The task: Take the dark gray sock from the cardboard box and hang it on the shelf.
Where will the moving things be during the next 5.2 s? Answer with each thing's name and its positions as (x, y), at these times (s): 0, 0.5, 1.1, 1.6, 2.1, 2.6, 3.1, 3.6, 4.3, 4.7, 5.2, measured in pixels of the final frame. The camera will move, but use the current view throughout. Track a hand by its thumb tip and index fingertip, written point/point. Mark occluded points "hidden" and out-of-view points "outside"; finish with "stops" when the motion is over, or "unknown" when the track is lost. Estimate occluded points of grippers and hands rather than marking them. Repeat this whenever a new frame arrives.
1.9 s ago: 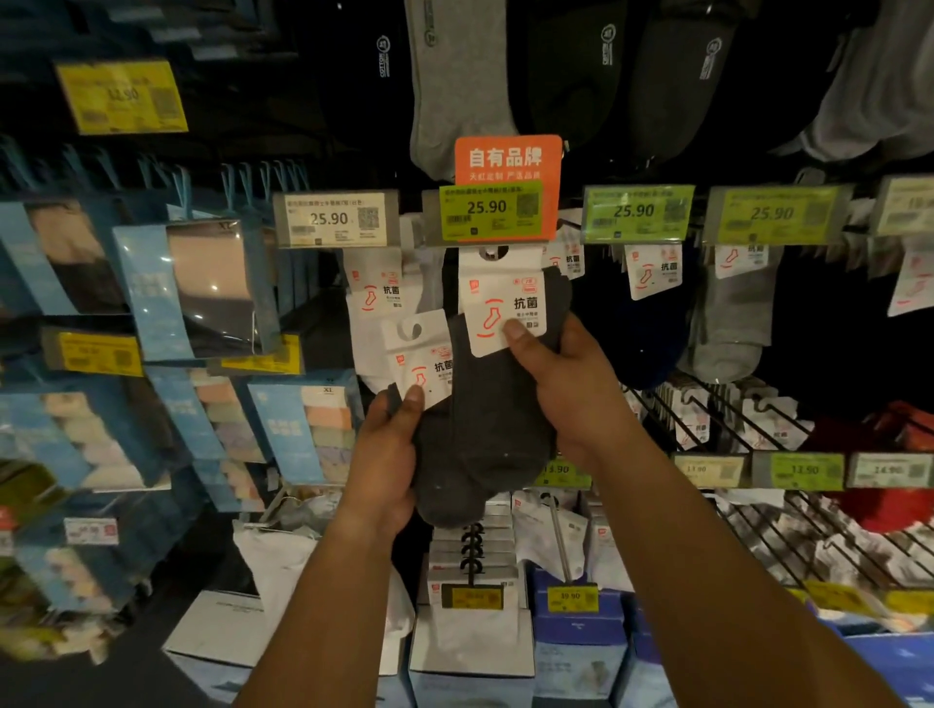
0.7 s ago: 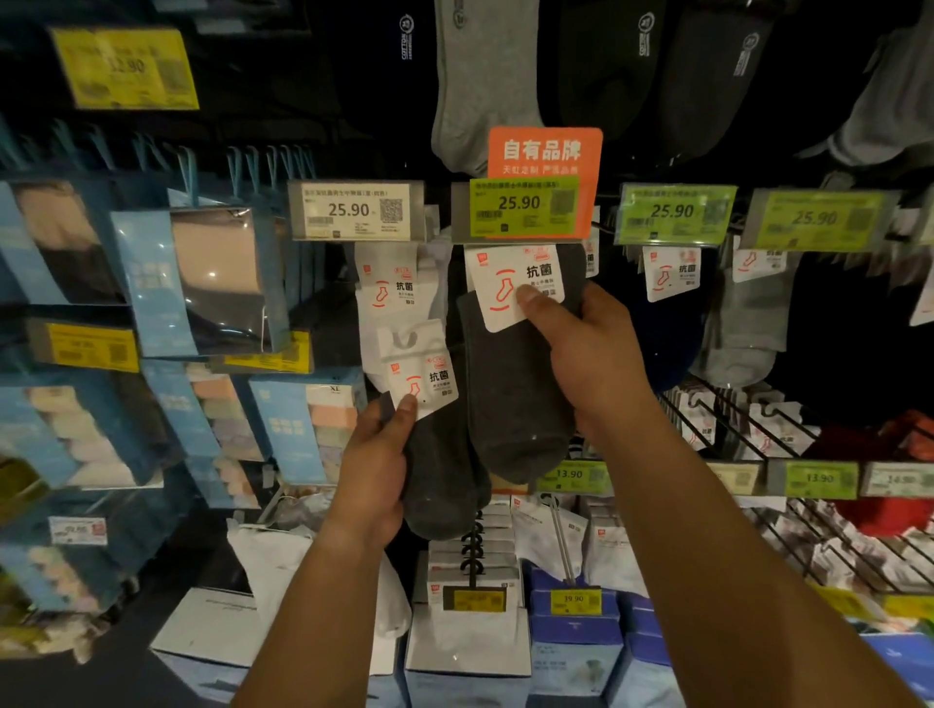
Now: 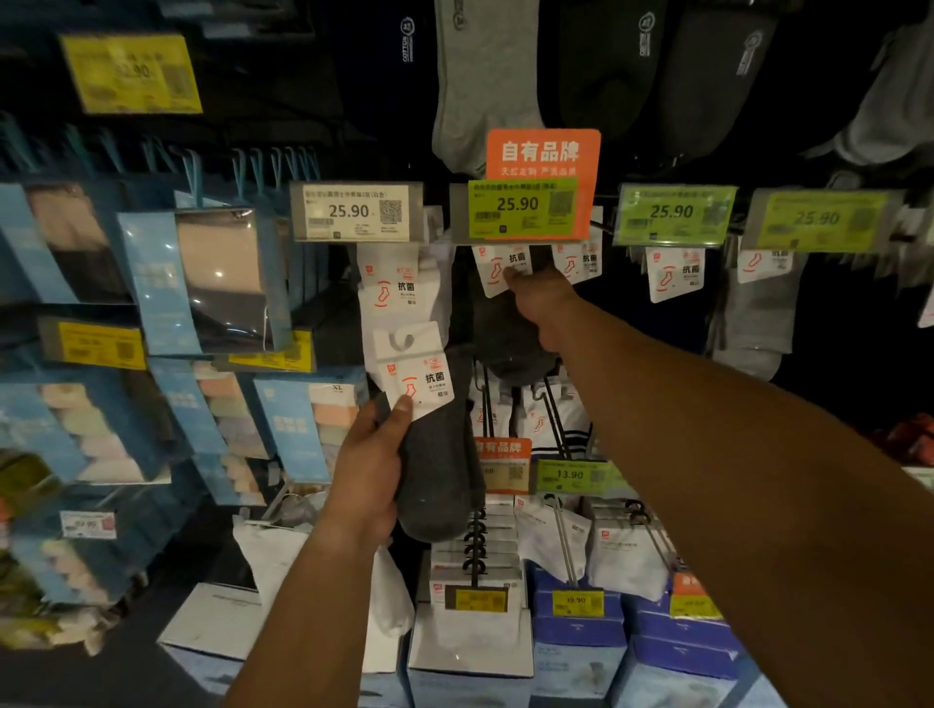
dark gray sock pair with white label: (511, 314) (497, 277) hidden hidden hidden hidden hidden hidden hidden hidden hidden
dark gray sock pair with white label: (429, 438) (475, 403) (512, 354) (521, 358) (512, 338) (517, 360) (516, 359) (508, 331) (499, 304) hidden hidden
left hand: (409, 398)/(414, 383) (459, 371)/(469, 355) (498, 324)/(510, 300) (507, 309)/(517, 289) (498, 293)/(499, 304) (494, 347)/(499, 337) (494, 336)/(501, 329) (489, 299)/(500, 301) (565, 371)/(547, 392) outside outside
right hand: (501, 267)/(513, 266) (517, 338)/(510, 360) (531, 319)/(535, 300) (538, 297)/(533, 290) (522, 281)/(520, 295) (533, 332)/(534, 321) (535, 317)/(529, 305) (515, 274)/(511, 280) (578, 355)/(612, 349) outside unknown

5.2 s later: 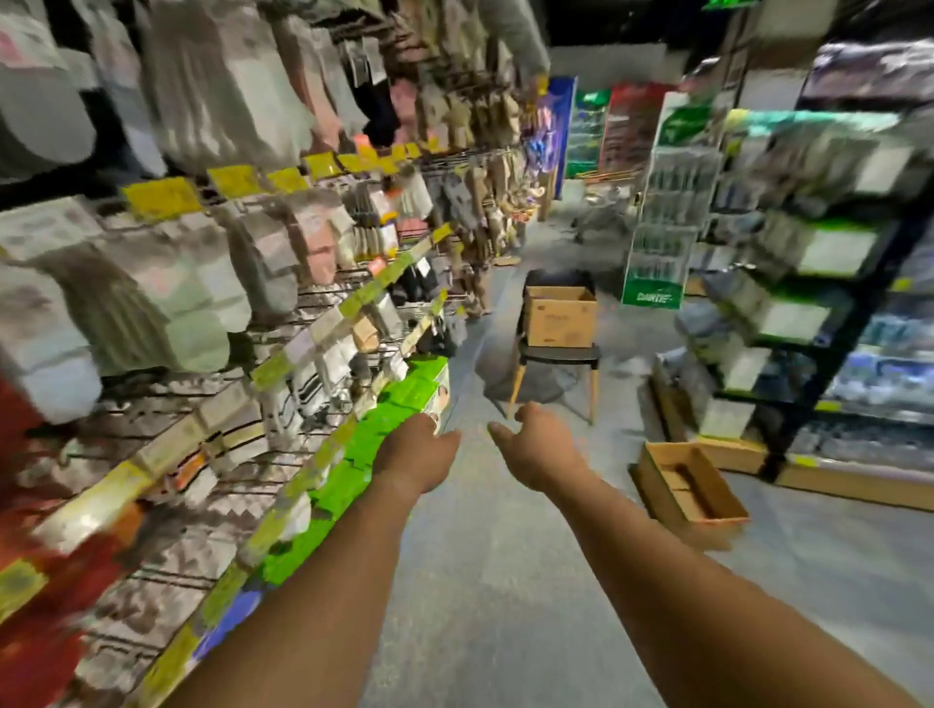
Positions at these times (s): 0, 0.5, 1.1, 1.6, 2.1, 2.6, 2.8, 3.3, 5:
dark gray sock pair with white label: hidden hidden hidden (544, 304) (544, 304) (542, 303) (542, 303) (544, 299) (483, 248)
left hand: (460, 429)/(436, 431) (527, 312)/(516, 320) (539, 266)/(531, 275) (538, 254)/(533, 262) (540, 268)/(536, 275) (537, 286)/(532, 292) (538, 288)/(531, 293) (537, 288)/(530, 295) (485, 236)/(480, 238)
right hand: (492, 419)/(520, 417) (549, 316)/(567, 324) (556, 269)/(566, 277) (549, 260)/(557, 265) (552, 273)/(555, 281) (543, 294)/(548, 301) (541, 294)/(547, 301) (543, 290)/(547, 296) (485, 237)/(482, 240)

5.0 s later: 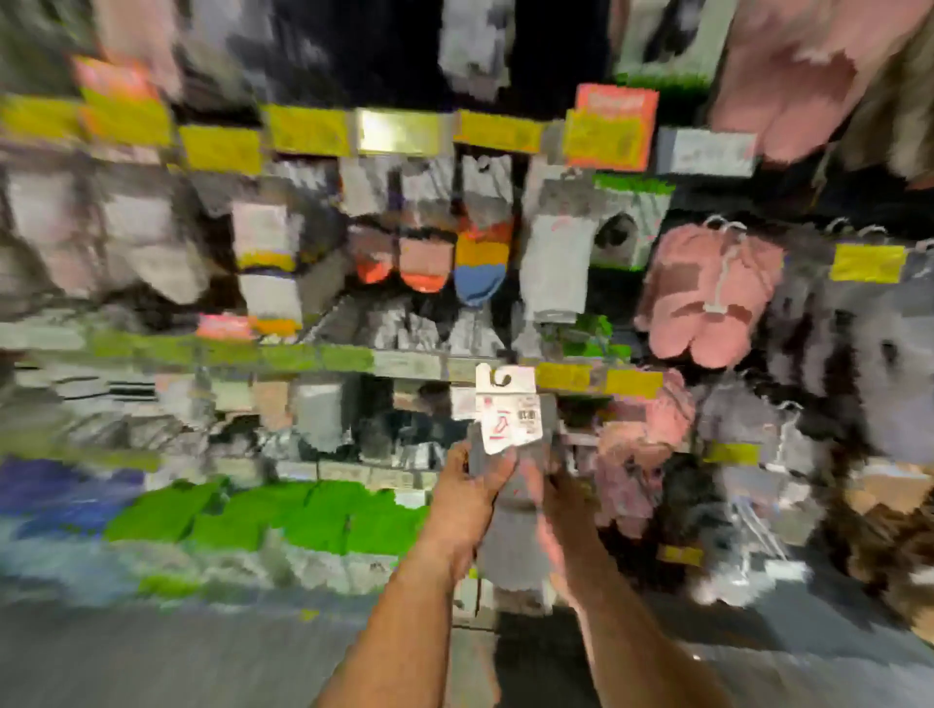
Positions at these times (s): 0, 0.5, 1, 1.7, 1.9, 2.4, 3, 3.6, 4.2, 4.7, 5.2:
dark gray sock pair with white label: (512, 485) outside outside outside outside outside outside outside outside outside outside
left hand: (514, 464)/(506, 456) outside outside outside outside outside outside outside outside outside outside
right hand: (517, 466)/(511, 465) outside outside outside outside outside outside outside outside outside outside

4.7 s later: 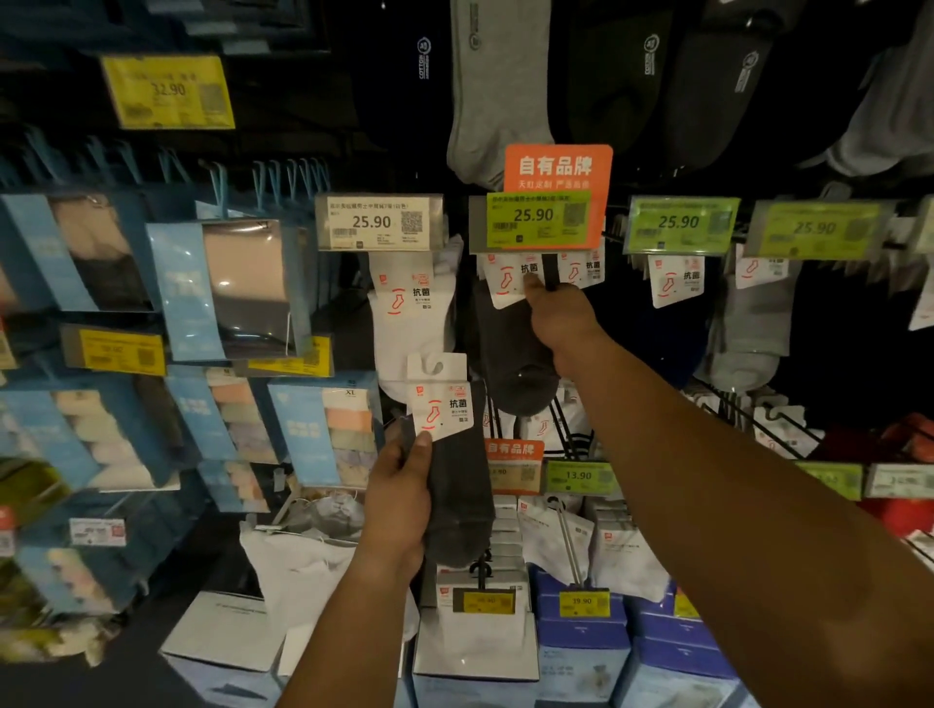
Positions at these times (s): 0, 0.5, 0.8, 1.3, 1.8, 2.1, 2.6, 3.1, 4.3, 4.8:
dark gray sock pair with white label: (517, 330) (510, 288) hidden hidden hidden hidden hidden hidden hidden hidden
dark gray sock pair with white label: (451, 461) (483, 418) (516, 378) (522, 361) (512, 339) (510, 325) (510, 325) hidden hidden hidden
left hand: (424, 430)/(431, 417) (457, 405)/(464, 389) (491, 357)/(501, 336) (495, 326)/(512, 310) (491, 306)/(484, 301) (505, 390)/(487, 400) outside/(924, 490) outside unknown
right hand: (527, 272)/(528, 287) (497, 381)/(498, 388) (538, 341)/(536, 339) (543, 302)/(538, 308) (522, 284)/(518, 308) (518, 372)/(532, 394) outside outside unknown

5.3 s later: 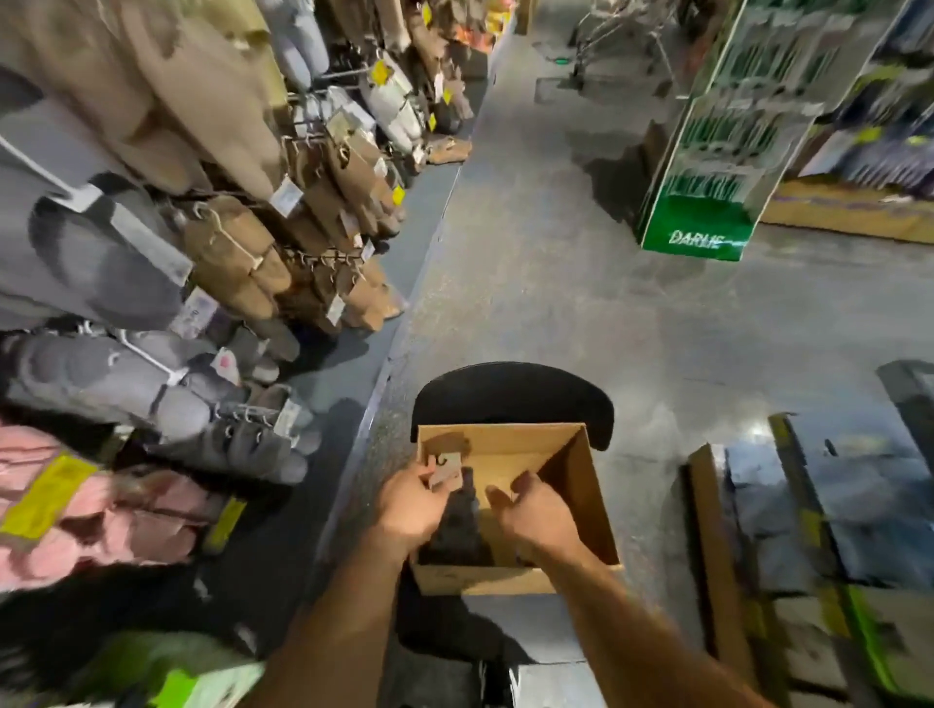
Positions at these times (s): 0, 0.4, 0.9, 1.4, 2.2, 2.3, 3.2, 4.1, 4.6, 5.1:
dark gray sock pair with white label: (454, 511) (453, 503) (447, 515) (450, 510) (35, 590) outside hidden hidden hidden hidden
left hand: (447, 481)/(442, 477) (444, 465)/(441, 464) (436, 472)/(426, 474) (429, 469)/(425, 472) outside outside unknown
right hand: (490, 485)/(507, 489) (465, 489)/(481, 500) (432, 494)/(453, 505) (437, 499)/(444, 496) outside outside unknown

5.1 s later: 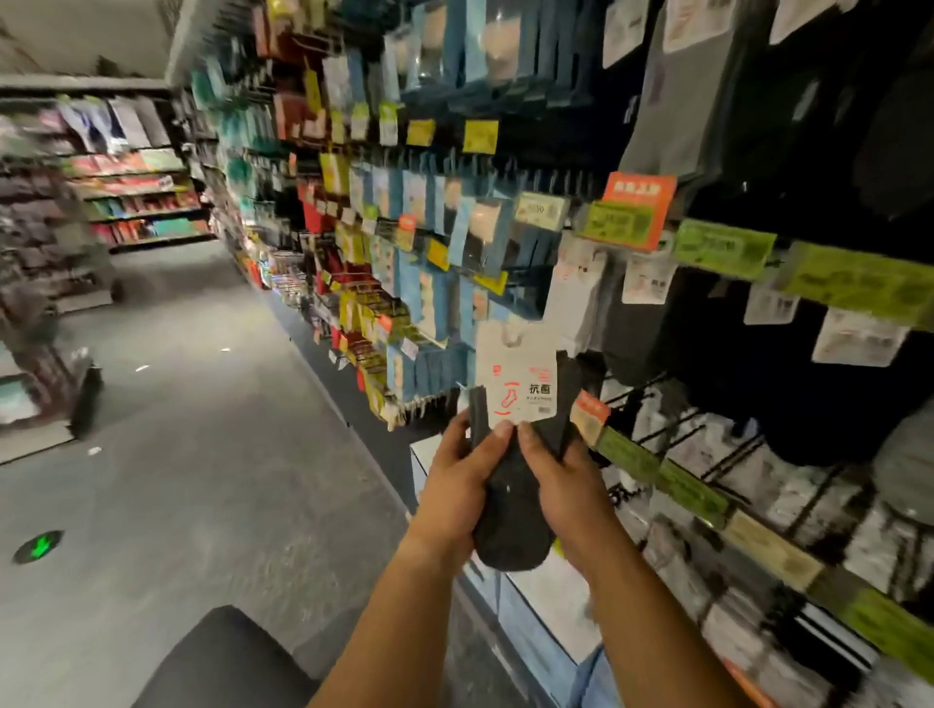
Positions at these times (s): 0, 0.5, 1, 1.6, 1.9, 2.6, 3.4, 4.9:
dark gray sock pair with white label: (515, 450) (536, 381) (540, 367) (564, 332) (574, 323) (574, 318) (629, 317) hidden
dark gray sock pair with white label: hidden hidden (530, 346) (529, 359) (534, 362) (536, 360) (531, 361) (599, 322)
left hand: (517, 432)/(515, 407) (527, 349)/(546, 355) (536, 344)/(552, 333) (527, 338)/(538, 328) (531, 342)/(543, 333) (533, 339)/(543, 333) (529, 341)/(539, 333) (536, 332)/(546, 324)
right hand: (510, 420)/(513, 404) (547, 366)/(555, 381) (559, 350)/(566, 340) (579, 315)/(585, 300) (590, 299)/(594, 287) (594, 290)/(590, 281) (641, 294)/(655, 299) (620, 286)/(620, 287)

